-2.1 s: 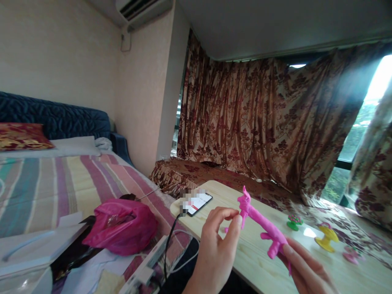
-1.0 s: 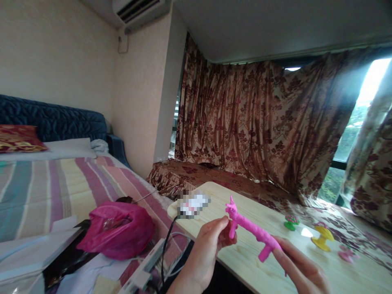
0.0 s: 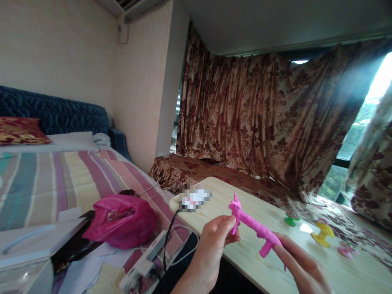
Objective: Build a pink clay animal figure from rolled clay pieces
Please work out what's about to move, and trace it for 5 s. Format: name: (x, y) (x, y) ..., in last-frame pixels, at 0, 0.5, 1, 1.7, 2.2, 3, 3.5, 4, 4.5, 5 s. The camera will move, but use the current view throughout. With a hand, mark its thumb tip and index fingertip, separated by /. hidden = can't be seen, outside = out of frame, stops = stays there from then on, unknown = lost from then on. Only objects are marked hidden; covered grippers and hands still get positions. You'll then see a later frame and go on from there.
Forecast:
pink clay animal figure: (254, 225) (257, 224) (260, 228) (260, 231) (260, 217) (255, 220) (257, 210) (260, 221) (266, 221) (268, 223)
left hand: (235, 218)/(239, 230) (232, 214)/(236, 226) (241, 221)/(250, 232) (244, 227)/(247, 241) (242, 223)/(240, 211) (231, 214)/(236, 215) (231, 222)/(232, 207) (238, 234)/(242, 224) (251, 237)/(256, 233) (260, 220)/(266, 220)

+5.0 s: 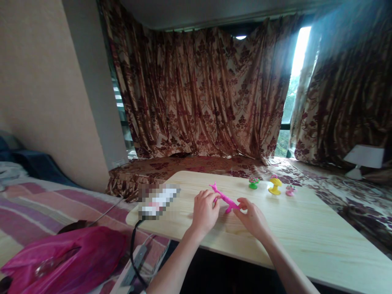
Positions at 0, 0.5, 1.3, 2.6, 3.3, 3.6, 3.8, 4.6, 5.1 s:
pink clay animal figure: (227, 200) (216, 191) (211, 199) (214, 211) (222, 196) (218, 194) (218, 195) (223, 196) (223, 195)
left hand: (219, 200)/(224, 198) (214, 193)/(221, 197) (218, 209)/(224, 203) (218, 216)/(223, 205) (223, 215)/(222, 207) (189, 235)/(192, 233) (188, 235)/(191, 234) (188, 235)/(191, 234) (207, 211)/(211, 206)
right hand: (237, 209)/(236, 203) (231, 209)/(228, 201) (227, 221)/(225, 210) (234, 231)/(230, 222) (230, 200)/(226, 196) (225, 191)/(225, 190) (223, 195)/(223, 194) (247, 207)/(246, 206) (237, 202)/(237, 199)

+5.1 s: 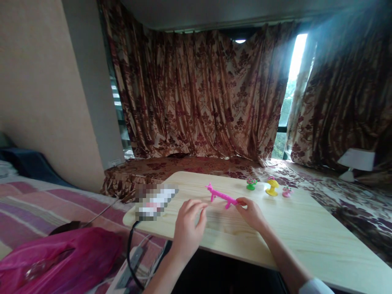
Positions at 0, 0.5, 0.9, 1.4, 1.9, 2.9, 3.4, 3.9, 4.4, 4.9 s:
pink clay animal figure: (222, 196) (227, 197) (222, 201) (224, 201) (223, 204) (223, 208) (224, 211) (225, 213) stops
left hand: (206, 212)/(211, 207) (227, 199)/(235, 198) (226, 210)/(239, 203) (229, 212)/(242, 206) (228, 213)/(239, 205) (223, 213)/(231, 208) (223, 213)/(227, 212) (224, 216)/(228, 214) (223, 216)/(227, 216) (223, 214)/(227, 213)
right hand: (236, 203)/(236, 200) (250, 200)/(247, 197) (250, 211)/(248, 226) (246, 215)/(248, 229) (246, 214)/(245, 226) (233, 217)/(234, 212) (232, 219)/(232, 212) (232, 220)/(231, 214) (232, 220)/(230, 215) (233, 220)/(234, 208)

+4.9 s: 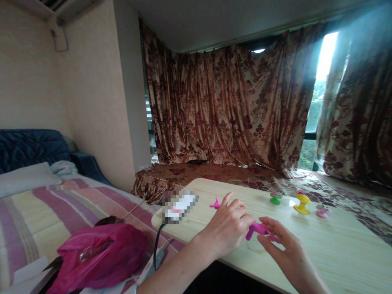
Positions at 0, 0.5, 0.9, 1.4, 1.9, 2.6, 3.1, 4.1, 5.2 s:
pink clay animal figure: (252, 226) (241, 210) (240, 211) (235, 207) stops
small pink clay lump: hidden hidden hidden (214, 226) (216, 225) (215, 225) (215, 225) (249, 232) (251, 231)
left hand: (249, 226)/(254, 225) (241, 210)/(243, 211) (238, 209)/(244, 207) (211, 222)/(214, 217) (216, 225)/(219, 222) (216, 227)/(219, 226) (215, 227)/(219, 226) (247, 228)/(253, 239) (249, 232)/(255, 236)
right hand: (260, 234)/(260, 222) (273, 233)/(272, 226) (272, 234)/(270, 228) (271, 238)/(268, 233) (271, 237)/(267, 234) (271, 237)/(267, 235) (271, 237)/(267, 236) (251, 238)/(247, 228) (257, 232)/(252, 229)

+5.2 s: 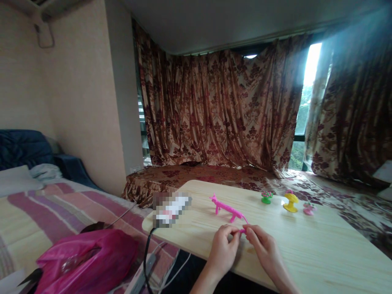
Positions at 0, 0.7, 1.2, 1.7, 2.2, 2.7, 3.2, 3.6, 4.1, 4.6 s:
left hand: (239, 232)/(244, 236) (242, 232)/(246, 239) (242, 234)/(247, 245) (239, 229)/(245, 242) (241, 232)/(244, 233) (239, 230)/(243, 240) (240, 231)/(244, 237) (240, 232)/(244, 235) (238, 230)/(242, 229) (239, 208)/(237, 204)

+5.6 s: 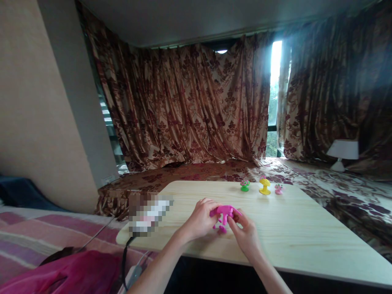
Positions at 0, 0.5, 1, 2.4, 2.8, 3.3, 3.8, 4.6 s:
pink clay animal figure: (224, 212) (218, 204) (223, 208) (219, 212) (214, 214) (215, 215) (213, 218) (212, 223)
right hand: (229, 217)/(226, 213) (231, 215)/(231, 211) (230, 214)/(229, 213) (230, 219)/(228, 212) (229, 223)/(226, 215) (227, 224)/(225, 216) (227, 224)/(226, 216) (226, 227)/(225, 218)

